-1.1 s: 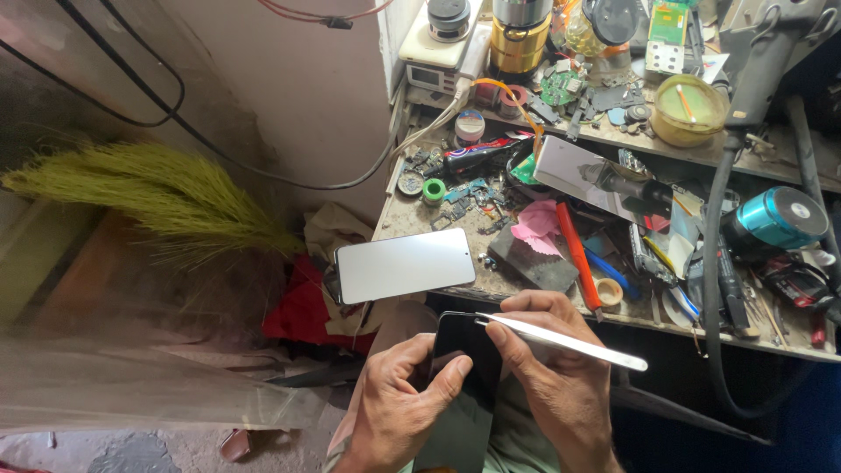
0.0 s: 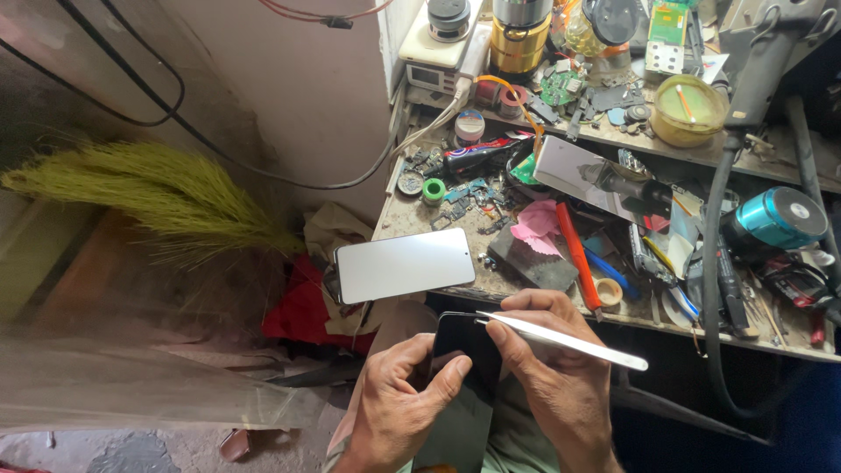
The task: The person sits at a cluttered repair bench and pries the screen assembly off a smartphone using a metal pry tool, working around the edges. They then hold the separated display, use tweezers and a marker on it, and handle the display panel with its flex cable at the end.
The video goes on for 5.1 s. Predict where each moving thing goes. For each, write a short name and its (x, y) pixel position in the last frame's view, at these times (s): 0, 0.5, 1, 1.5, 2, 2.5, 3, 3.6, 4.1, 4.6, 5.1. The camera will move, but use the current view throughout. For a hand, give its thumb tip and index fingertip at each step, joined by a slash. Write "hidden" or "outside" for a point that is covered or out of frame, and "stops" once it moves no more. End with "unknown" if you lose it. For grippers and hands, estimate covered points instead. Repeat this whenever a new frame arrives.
black phone display panel with flex cable: (460, 392) (459, 387) (459, 389) (462, 391) (457, 387) (450, 387) (447, 391) (467, 399) stops
silver metal tweezers: (562, 342) (606, 335) (645, 339) (647, 339) (647, 332) (588, 263) (566, 247) (560, 246) stops
left hand: (468, 365)/(457, 365) (457, 361)/(460, 354) (456, 365)/(459, 353) (458, 365)/(458, 361) (453, 358)/(457, 347) (450, 360)/(440, 368) (443, 360)/(446, 353) (458, 367)/(464, 355) (464, 372)/(469, 359) (465, 374)/(467, 362) (465, 381)/(468, 372)
right hand: (494, 331)/(495, 321) (536, 319)/(536, 308) (575, 324)/(574, 315) (578, 324)/(578, 313) (573, 323)/(568, 317) (578, 304)/(610, 308) (570, 271)/(604, 276) (517, 360)/(505, 359) (520, 364)/(506, 382) stops

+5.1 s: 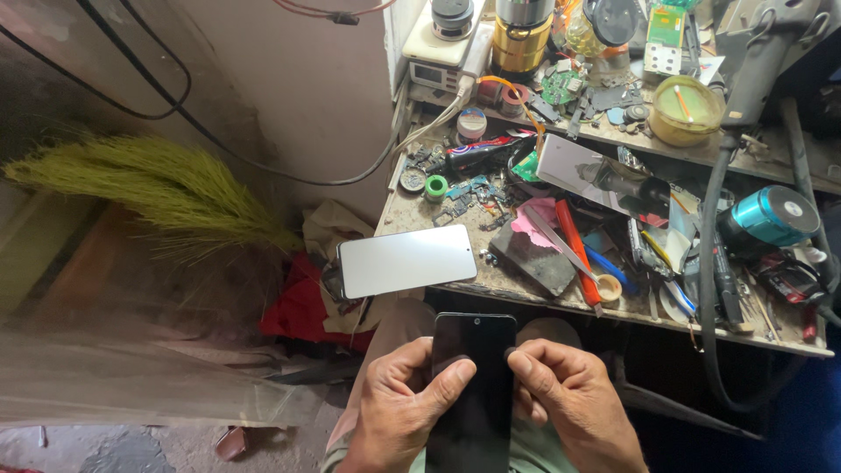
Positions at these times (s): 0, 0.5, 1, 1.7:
left hand: (466, 370)/(469, 362) (468, 372)/(473, 354) (471, 374)/(478, 362) (345, 380)/(349, 355)
right hand: (520, 357)/(507, 374) (524, 357)/(511, 371) (547, 407)/(478, 378) outside

